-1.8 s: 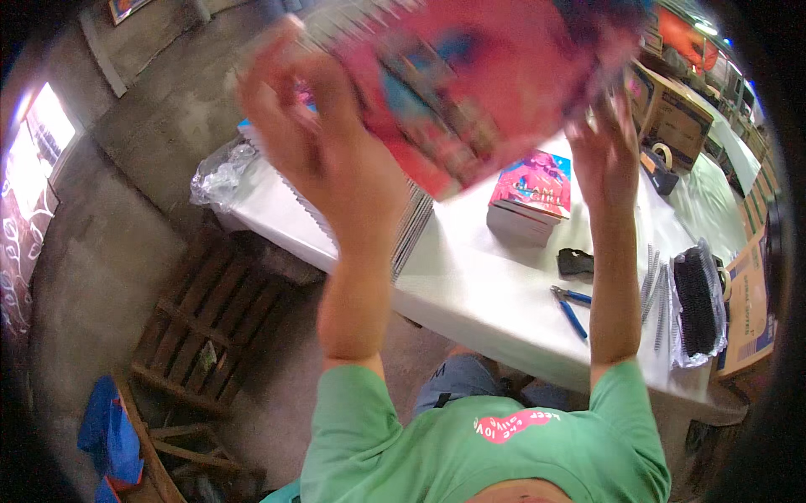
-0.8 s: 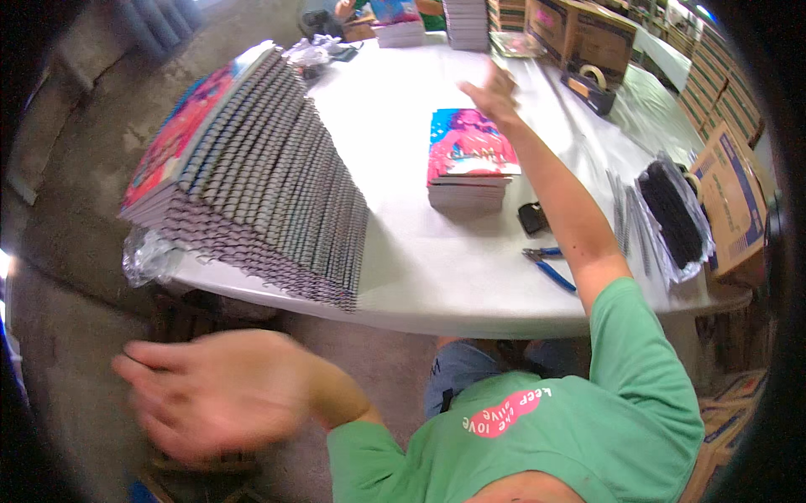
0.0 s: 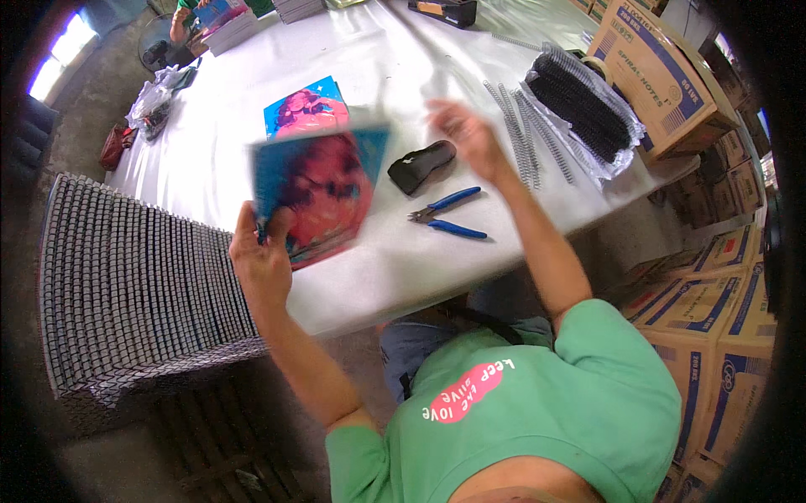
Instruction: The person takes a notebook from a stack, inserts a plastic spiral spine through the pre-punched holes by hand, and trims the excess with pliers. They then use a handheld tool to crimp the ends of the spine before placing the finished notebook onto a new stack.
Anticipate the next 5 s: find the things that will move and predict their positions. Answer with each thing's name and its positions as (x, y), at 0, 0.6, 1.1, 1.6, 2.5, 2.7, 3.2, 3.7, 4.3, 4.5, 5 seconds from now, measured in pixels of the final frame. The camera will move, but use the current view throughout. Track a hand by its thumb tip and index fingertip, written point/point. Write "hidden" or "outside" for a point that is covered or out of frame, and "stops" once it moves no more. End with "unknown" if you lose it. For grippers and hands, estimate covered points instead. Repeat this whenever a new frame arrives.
pink and blue Glam Girl notebook: (317, 191) (346, 246) (350, 267) (353, 273) (318, 275) (316, 274) (326, 270) (327, 261) (341, 279) (335, 276) (329, 276)
black spiral coil: hidden (483, 158) (414, 239) (432, 198) (424, 208) (430, 201) (439, 199) (431, 225) (453, 260) (442, 248) (429, 253)
flat black handheld tool: (421, 166) (421, 166) (421, 166) (421, 166) (421, 166) (421, 166) (421, 166) (405, 175) (442, 201) (424, 190) (449, 216)
left hand: (285, 212)/(276, 202) (355, 247)/(338, 210) (366, 256)/(356, 225) (398, 250)/(357, 234) (404, 244)/(379, 242) (400, 240)/(370, 235) (378, 247)/(347, 238) (375, 256)/(352, 249) (400, 270)/(355, 274) (396, 265)/(352, 274) (391, 261)/(336, 240)
right hand: (433, 132)/(429, 106) (460, 148)/(433, 119) (406, 254)/(396, 210) (415, 206)/(403, 201) (406, 218)/(394, 222) (415, 228)/(392, 225) (410, 231)/(423, 226) (409, 181)/(386, 176) (417, 221)/(403, 220) (416, 215)/(391, 209) (411, 228)/(402, 234)

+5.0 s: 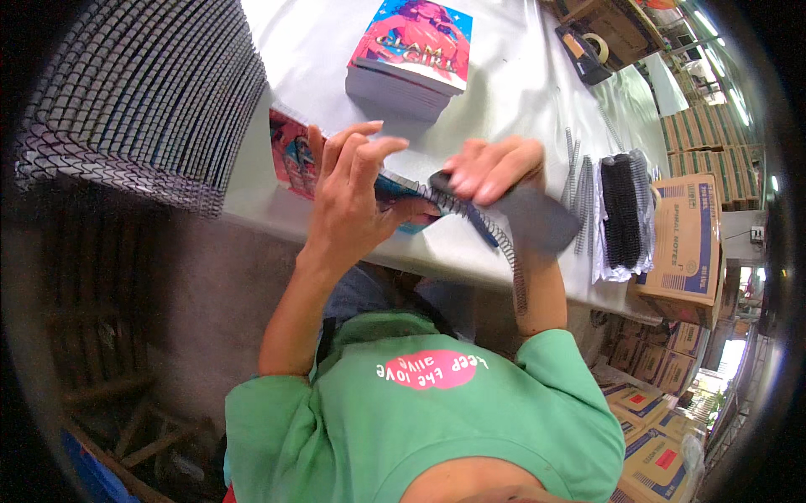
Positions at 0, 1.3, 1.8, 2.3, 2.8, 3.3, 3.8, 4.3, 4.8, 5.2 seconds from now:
pink and blue Glam Girl notebook: (346, 176) (386, 191) (416, 200) (421, 200) (417, 190) (421, 157) (410, 167) (413, 159) (415, 143) (431, 143)
black spiral coil: (495, 231) (470, 224) (461, 198) (435, 179) (437, 151) (427, 127) (414, 134) (418, 146) (430, 132) (445, 136)
flat black handheld tool: (519, 211) (474, 184) (392, 153) (372, 129) (503, 141) (510, 155) stops
blue-handled pliers: (481, 226) (481, 226) (481, 226) (481, 226) (481, 226) (463, 238) (472, 226) (455, 249) (441, 251) (416, 274)
left hand: (428, 208)/(401, 147) (402, 180)/(352, 141) (394, 180)/(324, 120) (381, 184)/(316, 124) (340, 132)/(328, 142) (358, 151)/(337, 118) (323, 155)/(226, 140) (362, 181)/(266, 180) (367, 175)/(297, 174) (377, 186)/(354, 187)
right hand: (494, 196)/(485, 196) (438, 159)/(422, 143) (425, 160)/(402, 141) (393, 143)/(364, 123) (508, 153)/(514, 121) (465, 223)/(500, 180) (466, 188)/(481, 176) (425, 246)/(451, 197) (405, 257)/(434, 218) (415, 265)/(402, 243)

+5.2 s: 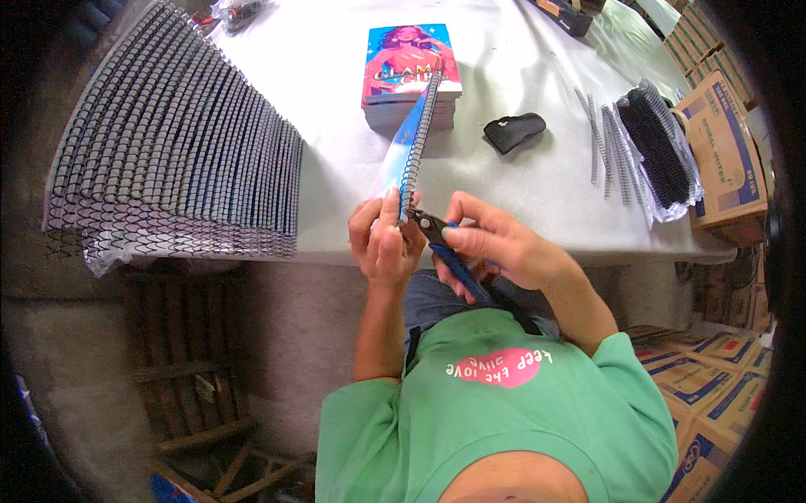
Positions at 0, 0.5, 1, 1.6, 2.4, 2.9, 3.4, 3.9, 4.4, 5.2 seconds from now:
pink and blue Glam Girl notebook: (409, 145) (387, 169) hidden (46, 132) (47, 151) (45, 116) hidden hidden hidden hidden
pink and blue Glam Girl notebook: (411, 60) (411, 60) (411, 60) (411, 60) (411, 60) (436, 57) (406, 93) (416, 180) (394, 185) (390, 204)
black spiral coil: (421, 136) (382, 88) (203, 70) (95, 93) (89, 101) (71, 82) hidden hidden hidden hidden
black spiral coil: hidden hidden hidden hidden hidden hidden (593, 127) (592, 96) (496, 171) (519, 161)
blue-handled pliers: (447, 249) (530, 194) (527, 203) stops
left hand: (409, 193)/(383, 196) (298, 185)/(232, 181) unknown
right hand: (448, 244)/(441, 232) (509, 195)/(520, 150) unknown

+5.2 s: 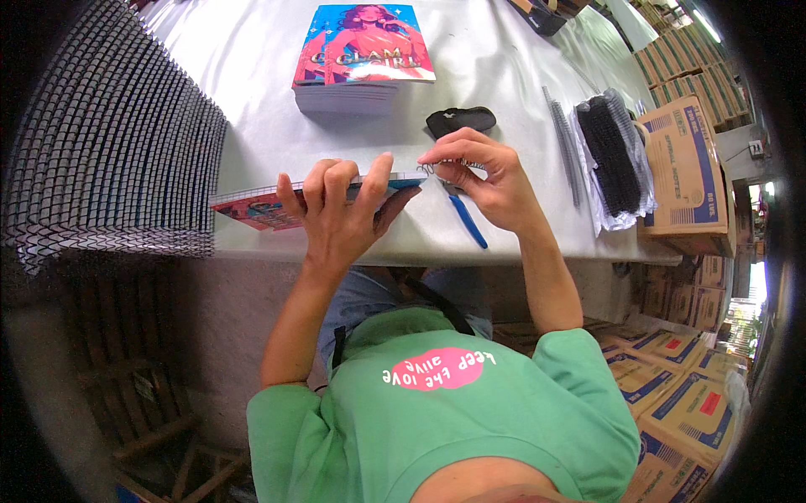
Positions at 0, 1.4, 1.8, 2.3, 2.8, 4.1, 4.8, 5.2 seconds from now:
pink and blue Glam Girl notebook: (315, 201) (334, 194) (325, 189) (316, 188) (313, 188) (349, 190) stops
black spiral coil: (469, 166) (480, 194) (478, 228) (486, 202) (448, 191) (402, 174) (364, 168) (371, 170)
flat black handheld tool: (460, 122) (451, 125) (506, 174) (448, 191) (370, 151) (311, 135) (286, 124) (327, 116)
left hand: (407, 191)/(384, 163) (395, 199)/(348, 188) (395, 187)/(339, 187) (397, 197)/(335, 189) (398, 210)/(322, 153) (334, 179)/(268, 152) (326, 182)/(238, 139) (319, 177)/(242, 141)
right hand: (438, 170)/(427, 158) (473, 134)/(455, 114) (489, 165)/(462, 160) (438, 173)/(412, 168) (402, 156)/(380, 154) (349, 141)/(323, 130) (318, 142)/(280, 136) (374, 118)/(343, 104)

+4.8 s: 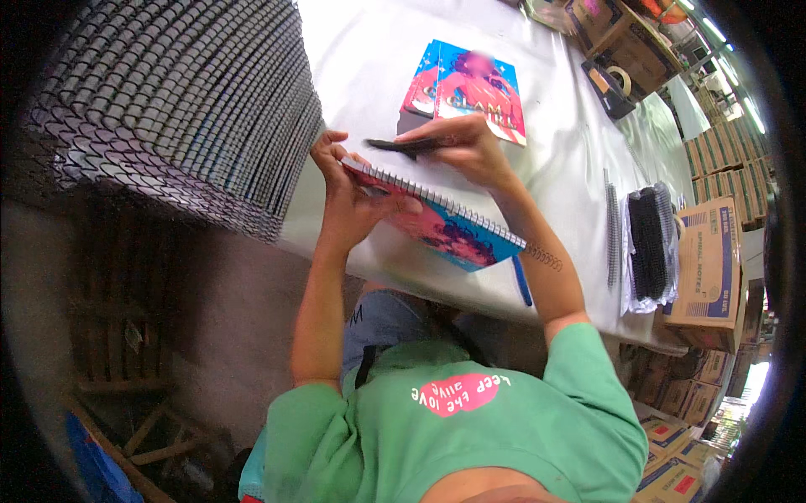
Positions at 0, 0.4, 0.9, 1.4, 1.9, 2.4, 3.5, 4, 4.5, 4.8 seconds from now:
pink and blue Glam Girl notebook: (435, 223) (436, 226) (445, 192) (452, 169) (421, 161) (442, 174) outside outside outside hidden
pink and blue Glam Girl notebook: (479, 91) (479, 91) (479, 91) (479, 91) (479, 91) (479, 91) (479, 91) (479, 91) (540, 104) (539, 138)
black spiral coil: (453, 207) (455, 210) (452, 163) (464, 162) (453, 146) (455, 128) outside outside outside hidden
flat black handheld tool: (405, 146) (432, 149) (558, 204) stops
blue-handled pliers: (521, 274) (519, 266) (517, 262) (491, 245) (478, 257) (519, 242) (529, 249) stops
left hand: (416, 209)/(343, 140) (414, 204)/(348, 143) (388, 173)/(368, 176) (429, 192)/(407, 192) (436, 204)/(419, 204) (337, 168)/(309, 164) unknown
right hand: (424, 172)/(396, 154) (470, 165)/(448, 143) (506, 277)/(532, 246) (486, 275)/(486, 237) (467, 286)/(461, 240) (501, 256)/(515, 225) unknown

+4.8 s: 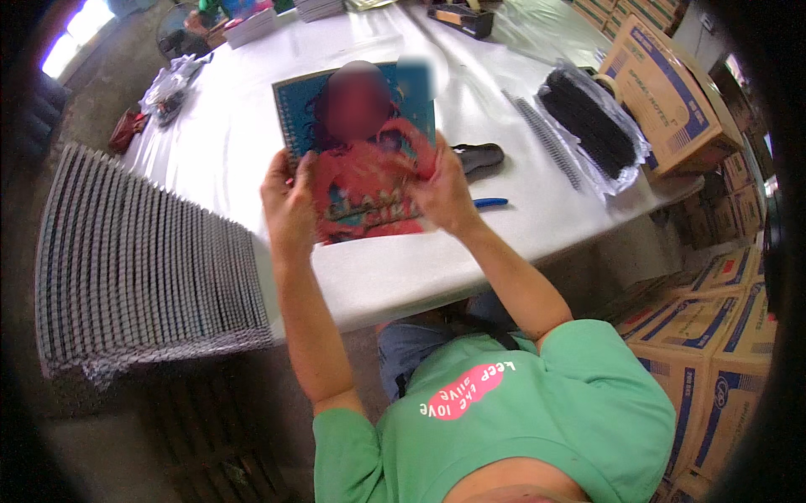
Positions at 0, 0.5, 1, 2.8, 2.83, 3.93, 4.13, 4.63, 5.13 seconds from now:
pink and blue Glam Girl notebook: (361, 153) (370, 233) (371, 237) (374, 246) (374, 244) (372, 246) (368, 247) (359, 247) (386, 238)
black spiral coil: (542, 136) (527, 123) (520, 197) (463, 223) (466, 225) (471, 239) (454, 232) (444, 245) (419, 231)
flat black handheld tool: (476, 158) (476, 158) (476, 158) (476, 158) (476, 158) (481, 192) (462, 191) (483, 222) (392, 207)
left hand: (307, 157)/(300, 150) (371, 231)/(365, 201) (388, 225)/(377, 190) (416, 237)/(388, 215) (413, 240)/(385, 216) (431, 241)/(386, 245) (430, 243)/(385, 245) (428, 248)/(363, 225) (376, 249)/(327, 248)
right hand: (402, 164)/(405, 126) (531, 119)/(525, 96) (506, 169)/(483, 121) (454, 230)/(438, 197) (454, 228)/(440, 193) (477, 206)/(458, 209) (451, 212)/(436, 212) (437, 215)/(411, 218) (403, 203)/(376, 200)

